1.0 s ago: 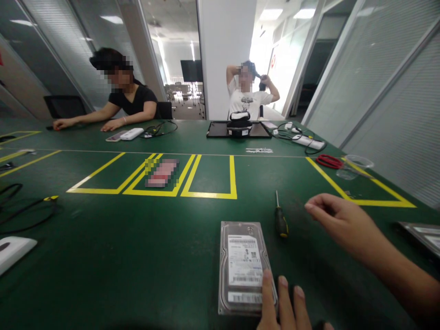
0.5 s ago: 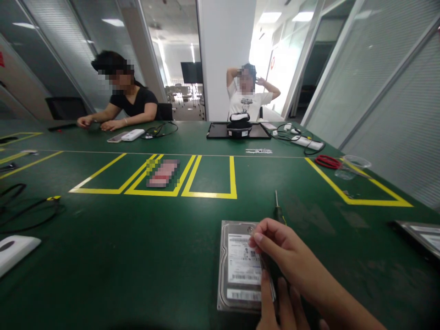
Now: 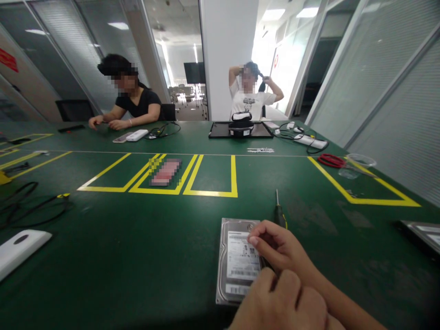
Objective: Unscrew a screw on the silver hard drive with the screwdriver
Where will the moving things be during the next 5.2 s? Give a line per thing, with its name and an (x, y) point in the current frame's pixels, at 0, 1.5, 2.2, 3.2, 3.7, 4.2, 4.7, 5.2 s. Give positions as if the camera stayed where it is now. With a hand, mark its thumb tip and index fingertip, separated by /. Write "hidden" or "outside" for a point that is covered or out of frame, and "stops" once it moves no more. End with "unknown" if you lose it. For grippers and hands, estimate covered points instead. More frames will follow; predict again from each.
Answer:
left hand: (322, 311)/(313, 318) (215, 227)/(218, 231) (224, 208)/(223, 213) (221, 212)/(223, 216) (222, 216)/(224, 219) stops
right hand: (249, 239)/(254, 244) (230, 315)/(225, 267) (231, 312)/(222, 264) (230, 309)/(224, 263) (229, 310)/(224, 263) (229, 311)/(224, 263) (229, 309)/(226, 263) (225, 306)/(227, 261)

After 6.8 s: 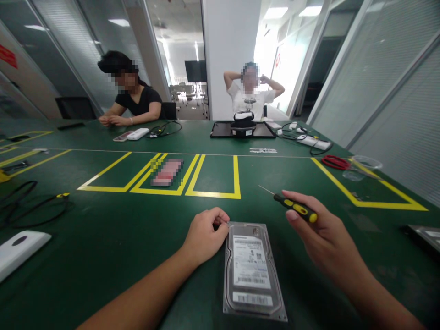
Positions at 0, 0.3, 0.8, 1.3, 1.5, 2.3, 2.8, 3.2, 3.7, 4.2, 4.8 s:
black and yellow screwdriver: (292, 204) (295, 181) (262, 172) (249, 187) (246, 190) (244, 193) (242, 194) (241, 195) (240, 196) (233, 198) (235, 200)
left hand: (223, 225)/(228, 226) (222, 226)/(228, 225) (223, 224)/(227, 225) (222, 225)/(227, 225) (222, 224)/(227, 225) (223, 224)/(227, 224) (222, 224)/(227, 224) (222, 224)/(227, 224) (223, 224)/(227, 224) (224, 223)/(226, 224) (238, 234)/(225, 226)
right hand: (290, 209)/(284, 194) (291, 182)/(288, 173) (267, 155)/(269, 158) (250, 181)/(254, 165) (248, 183)/(250, 170) (245, 186)/(248, 175) (245, 186)/(247, 175) (243, 187)/(246, 175) (234, 191)/(244, 180) (235, 194)/(233, 178) (234, 193)/(236, 186)

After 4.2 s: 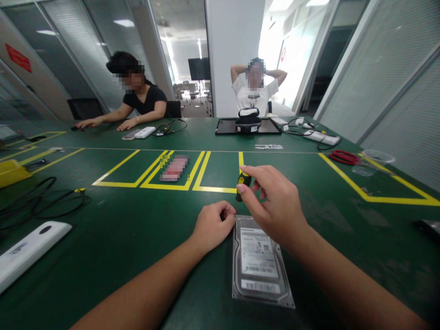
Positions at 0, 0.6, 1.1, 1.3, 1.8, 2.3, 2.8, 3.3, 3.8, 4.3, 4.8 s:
left hand: (231, 216)/(233, 217) (245, 227)/(232, 218) stops
right hand: (243, 186)/(241, 171) (242, 184)/(244, 178) (244, 182)/(238, 174) (239, 181)/(243, 179) (242, 180)/(236, 175) (239, 181)/(239, 177) (246, 179)/(234, 174) (245, 180)/(232, 173) (243, 179)/(234, 174) (241, 180)/(240, 178) (239, 182)/(236, 177)

